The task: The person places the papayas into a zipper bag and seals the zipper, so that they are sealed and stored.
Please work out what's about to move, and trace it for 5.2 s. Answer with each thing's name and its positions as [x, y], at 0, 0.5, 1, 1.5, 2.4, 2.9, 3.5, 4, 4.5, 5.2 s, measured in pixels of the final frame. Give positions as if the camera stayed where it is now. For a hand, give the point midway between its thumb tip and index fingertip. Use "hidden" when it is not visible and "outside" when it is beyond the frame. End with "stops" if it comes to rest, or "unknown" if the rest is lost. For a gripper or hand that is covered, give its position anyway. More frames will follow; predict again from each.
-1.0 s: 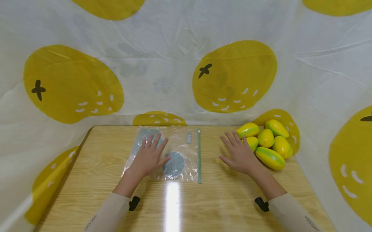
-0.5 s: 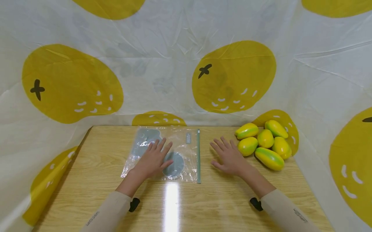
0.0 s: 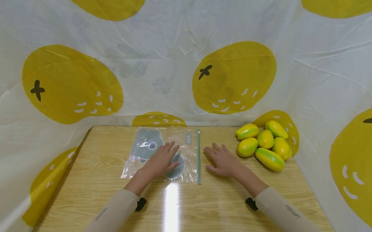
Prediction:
left hand: [183, 155] [190, 158] [195, 159] [195, 166] [196, 168] [198, 165] [200, 164] [200, 163] [197, 162] [190, 158]
right hand: [209, 158] [205, 162] [204, 166] [203, 167] [202, 167] stops

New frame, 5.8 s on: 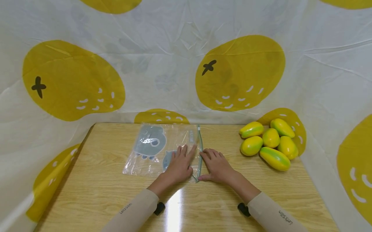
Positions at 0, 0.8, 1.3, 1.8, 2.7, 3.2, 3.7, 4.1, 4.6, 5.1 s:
right hand: [202, 166] [202, 166] [202, 164] [203, 162] [203, 156] [204, 150] stops

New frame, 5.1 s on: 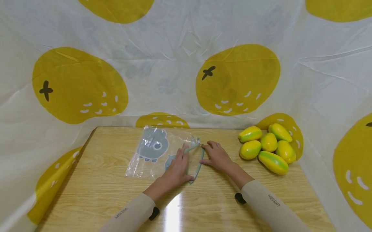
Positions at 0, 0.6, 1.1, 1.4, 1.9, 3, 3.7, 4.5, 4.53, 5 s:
yellow-green papaya: [251, 150] [251, 150] [251, 150] [251, 150] [251, 150] [250, 151] [245, 151] [237, 152] stops
right hand: [205, 154] [204, 155] [204, 155] [205, 154] [220, 148] [253, 152] [248, 152] [239, 152] stops

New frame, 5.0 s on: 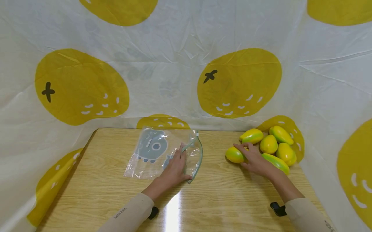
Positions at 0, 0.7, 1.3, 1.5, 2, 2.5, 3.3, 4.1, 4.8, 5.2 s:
yellow-green papaya: [237, 155] [224, 150] [207, 148] [203, 151] [198, 151] [194, 149] [189, 145] [184, 142] stops
right hand: [242, 154] [230, 150] [214, 149] [210, 150] [207, 151] [204, 149] [201, 149] [202, 146] [233, 148] [257, 153]

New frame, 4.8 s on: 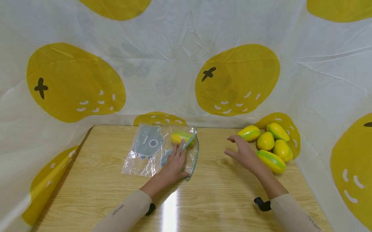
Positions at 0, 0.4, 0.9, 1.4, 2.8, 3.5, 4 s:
long yellow-green papaya: [271, 162] [271, 162] [270, 160] [269, 161] [244, 151] [220, 147] [208, 147]
right hand: [231, 145] [254, 150] [273, 159] [275, 164] [249, 153] [226, 147] [215, 148]

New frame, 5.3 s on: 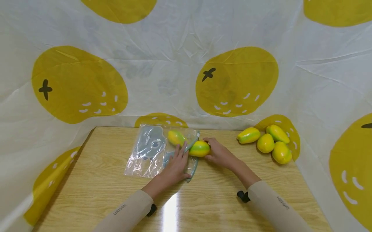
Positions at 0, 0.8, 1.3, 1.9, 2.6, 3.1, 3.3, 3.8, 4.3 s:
long yellow-green papaya: [199, 149] [190, 146] [186, 145] [183, 143] stops
right hand: [208, 148] [203, 148] [203, 143] [201, 140] [216, 143] [240, 136] [246, 133] [250, 134] [246, 136]

